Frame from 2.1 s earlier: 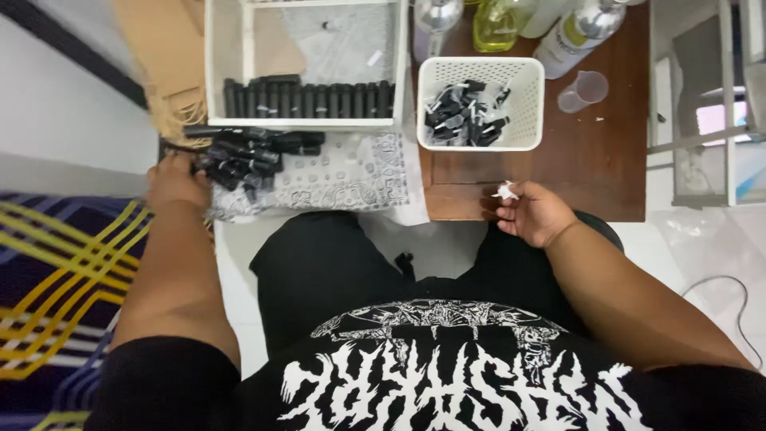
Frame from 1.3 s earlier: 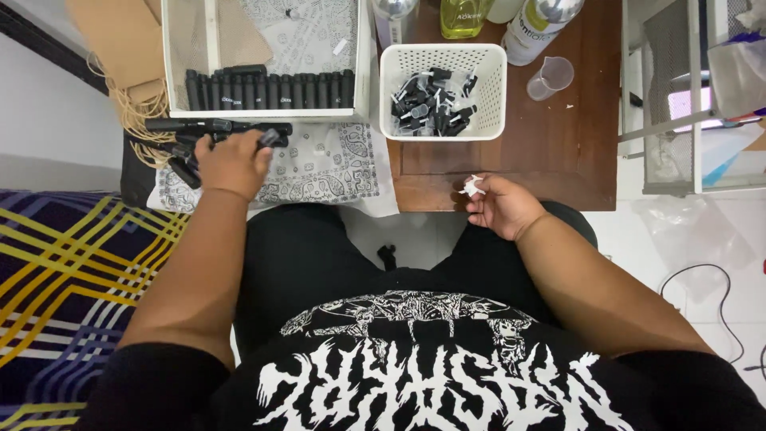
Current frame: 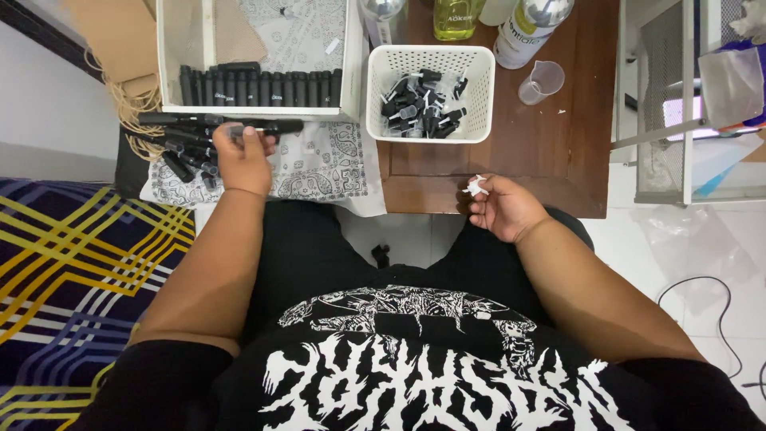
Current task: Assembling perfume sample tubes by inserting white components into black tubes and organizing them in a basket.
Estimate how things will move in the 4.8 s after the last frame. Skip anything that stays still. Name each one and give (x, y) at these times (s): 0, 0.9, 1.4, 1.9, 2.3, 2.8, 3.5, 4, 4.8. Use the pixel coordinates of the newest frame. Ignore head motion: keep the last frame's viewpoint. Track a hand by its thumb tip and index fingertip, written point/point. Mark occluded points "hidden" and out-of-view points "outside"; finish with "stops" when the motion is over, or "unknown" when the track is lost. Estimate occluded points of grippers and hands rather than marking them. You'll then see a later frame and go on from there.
crumpled white tissue: (475, 186) (390, 199) (347, 180) (303, 161) (301, 176) (388, 170) (471, 112) (417, 176) (391, 189)
black spray pump with white stem: (237, 132) (310, 181) (285, 194) (254, 194) (297, 191) hidden hidden (402, 180) (347, 165)
black perfume tube: hidden (328, 156) (302, 161) (295, 146) (292, 128) stops
small clear plastic cap: (236, 131) hidden hidden hidden hidden hidden hidden hidden (357, 175)
left hand: (247, 130)/(240, 125) (312, 179)/(303, 171) (291, 205)/(283, 193) (253, 186)/(246, 184) (295, 178)/(288, 180) (381, 172)/(376, 176) (402, 163)/(402, 166) (407, 167)/(407, 174) (350, 168)/(343, 155)
right hand: (478, 185)/(470, 179) (386, 178)/(384, 193) (303, 159)/(317, 167) (297, 144)/(306, 157) (305, 182)/(307, 171) (383, 159)/(382, 158) (481, 101)/(477, 101) (407, 155)/(400, 159) (386, 147)/(375, 165)

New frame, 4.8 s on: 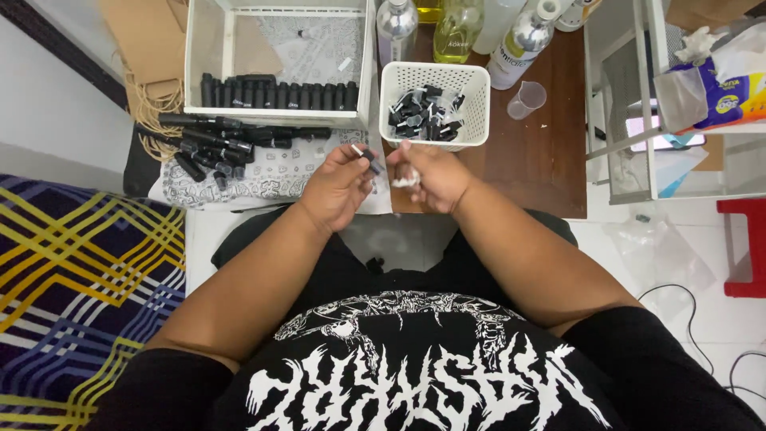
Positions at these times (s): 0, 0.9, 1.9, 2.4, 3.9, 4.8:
crumpled white tissue: (407, 181) hidden hidden hidden hidden (483, 168)
black spray pump with white stem: (367, 158) (378, 224) (354, 139) (337, 132) (326, 144) (372, 158)
small clear plastic cap: (376, 168) hidden (482, 168) stops
left hand: (371, 161)/(363, 150) (382, 226)/(367, 235) (369, 144)/(352, 137) (327, 131)/(343, 124) (318, 131)/(328, 133) (369, 155)/(378, 150)
right hand: (404, 142)/(392, 159) (386, 238)/(397, 224) (476, 175)/(482, 163) (477, 174)/(481, 168) (472, 164)/(471, 159) (476, 175)/(484, 160)

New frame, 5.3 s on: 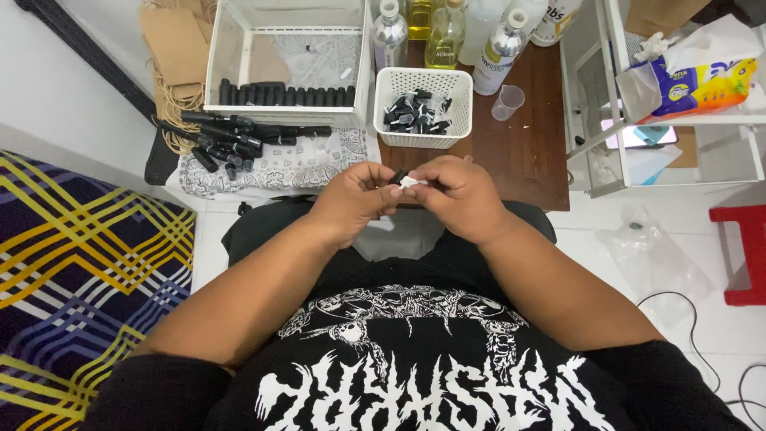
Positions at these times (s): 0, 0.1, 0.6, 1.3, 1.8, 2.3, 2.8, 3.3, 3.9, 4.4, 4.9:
crumpled white tissue: (410, 182) (415, 174) (412, 162) (386, 191) (368, 200) (353, 199) (445, 178) (467, 168) (470, 174) (492, 150) (427, 144)
black spray pump with white stem: (397, 178) (398, 180) (389, 182) (373, 195) (359, 185) (347, 187) (341, 166) (386, 125) hidden hidden hidden
small clear plastic cap: (468, 159) (468, 159) (468, 159) (468, 159) (468, 159) (468, 159) (463, 164) (459, 168) (463, 176) hidden hidden
left hand: (401, 190)/(391, 179) (401, 190)/(391, 180) (382, 180)/(385, 176) (363, 203)/(376, 174) (355, 195)/(366, 180) (350, 194)/(353, 185) (340, 168)/(337, 157) (386, 130)/(376, 128) (385, 121)/(380, 109) (297, 162)/(289, 158) (311, 163)/(313, 160)
right hand: (411, 188)/(412, 173) (413, 180)/(412, 166) (416, 167)/(415, 156) (383, 189)/(382, 177) (371, 202)/(370, 188) (361, 201)/(361, 195) (450, 142)/(447, 156) (453, 170)/(464, 167) (462, 176)/(468, 169) (481, 139)/(487, 137) (423, 124)/(426, 130)

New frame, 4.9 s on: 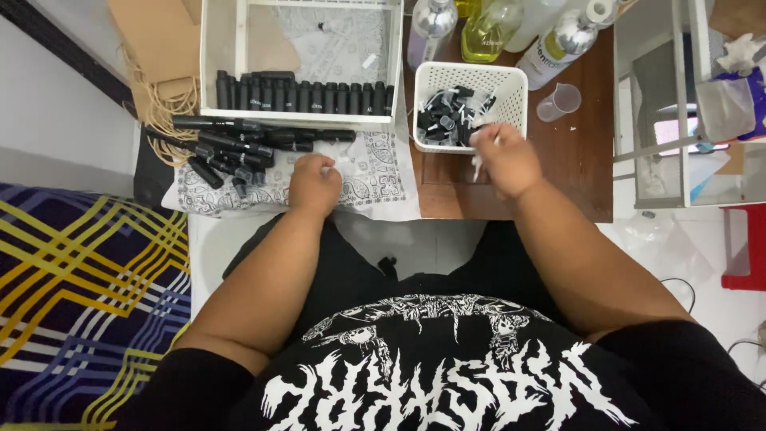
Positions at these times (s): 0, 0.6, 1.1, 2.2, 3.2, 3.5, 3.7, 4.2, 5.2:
crumpled white tissue: (478, 162) (483, 202) (486, 196) (524, 226) (546, 238) (535, 254) (506, 286) (520, 235) (514, 210)
black perfume tube: (336, 135) (340, 138) (365, 143) (483, 227) (489, 234) (480, 246) (483, 233) (472, 237) (465, 229)
left hand: (332, 171)/(332, 166) (338, 153)/(333, 134) (367, 146)/(359, 146) (483, 222)/(493, 214) (486, 220)/(501, 230) (493, 223)/(500, 237) (489, 225)/(490, 237) (484, 219)/(495, 234) (481, 202)/(487, 214)
right hand: (474, 139)/(476, 144) (488, 209)/(476, 192) (488, 201)/(485, 191) (533, 235)/(537, 223) (551, 249)/(555, 239) (545, 260)/(543, 252) (513, 291)/(515, 284) (529, 242)/(534, 237) (520, 215)/(520, 217)

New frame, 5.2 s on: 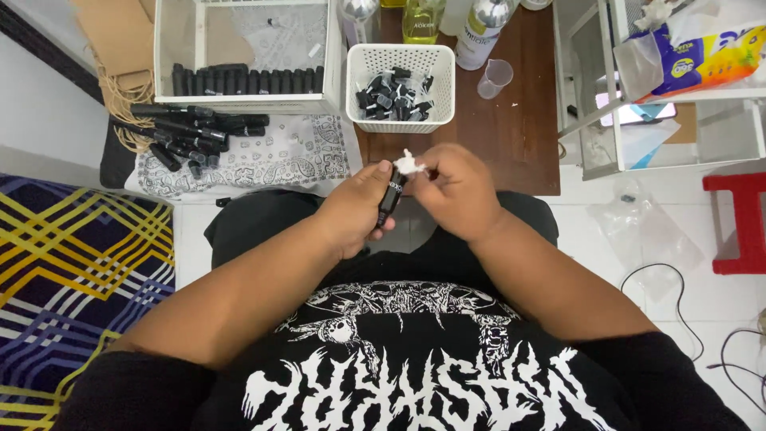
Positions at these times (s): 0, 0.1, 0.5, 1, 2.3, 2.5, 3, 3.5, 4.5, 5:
crumpled white tissue: (408, 164) (401, 181) (400, 185) (406, 175) (424, 167) (423, 167) (409, 162) (371, 177) (321, 207) (310, 233)
black perfume tube: (390, 196) (389, 199) (379, 173) (359, 101) (373, 108) (373, 108) hidden hidden hidden hidden
black perfume tube: hidden hidden hidden hidden (223, 132) (231, 134) (317, 143) (363, 191) (319, 219) (311, 213)
left hand: (384, 161)/(400, 176) (389, 158)/(401, 175) (387, 129)/(386, 146) (349, 96)/(344, 99) (272, 148)/(268, 143) (278, 149)/(278, 151) (308, 148)/(307, 137) (359, 201)/(358, 166) (318, 227)/(324, 193) (307, 221)/(326, 196)
right hand: (414, 169)/(415, 170) (404, 184)/(411, 187) (402, 193)/(406, 190) (411, 177)/(412, 177) (425, 164)/(430, 163) (427, 165)/(430, 164) (417, 166)/(417, 166) (383, 181)/(382, 176) (335, 211)/(335, 207) (317, 240)/(321, 238)

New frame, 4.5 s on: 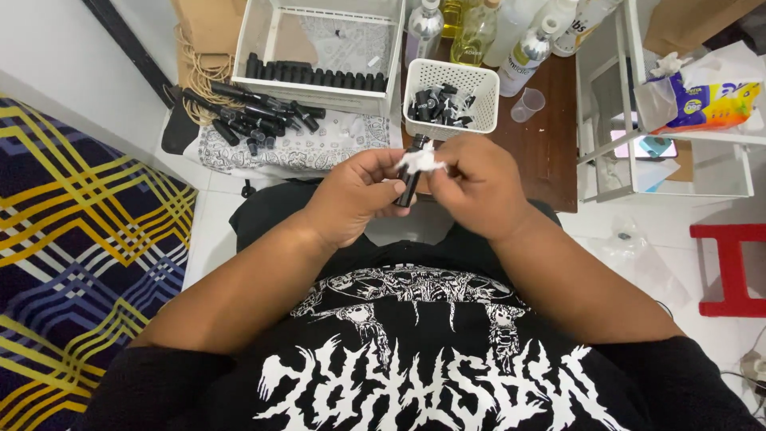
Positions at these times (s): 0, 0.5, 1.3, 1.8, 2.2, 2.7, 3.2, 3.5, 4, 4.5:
crumpled white tissue: (419, 162) (402, 185) (400, 180) (417, 154) (423, 155) (460, 167) (449, 184) (456, 188) (462, 188) (463, 189)
black perfume tube: (410, 175) (397, 173) (400, 166) (402, 173) (409, 165) (413, 131) (431, 91) (419, 53) (322, 74) (363, 72)
left hand: (405, 184)/(409, 159) (388, 183)/(405, 165) (382, 167)/(399, 163) (387, 167)/(401, 164) (398, 159)/(410, 161) (408, 132)/(408, 136) (433, 97)/(420, 94) (423, 67)/(413, 70) (330, 78)/(316, 82) (369, 82)/(359, 89)
right hand: (431, 166)/(431, 163) (407, 192)/(410, 191) (405, 184)/(407, 183) (424, 163)/(424, 163) (428, 164)/(431, 162) (462, 166)/(462, 165) (451, 185)/(449, 179) (458, 187)/(456, 183) stops

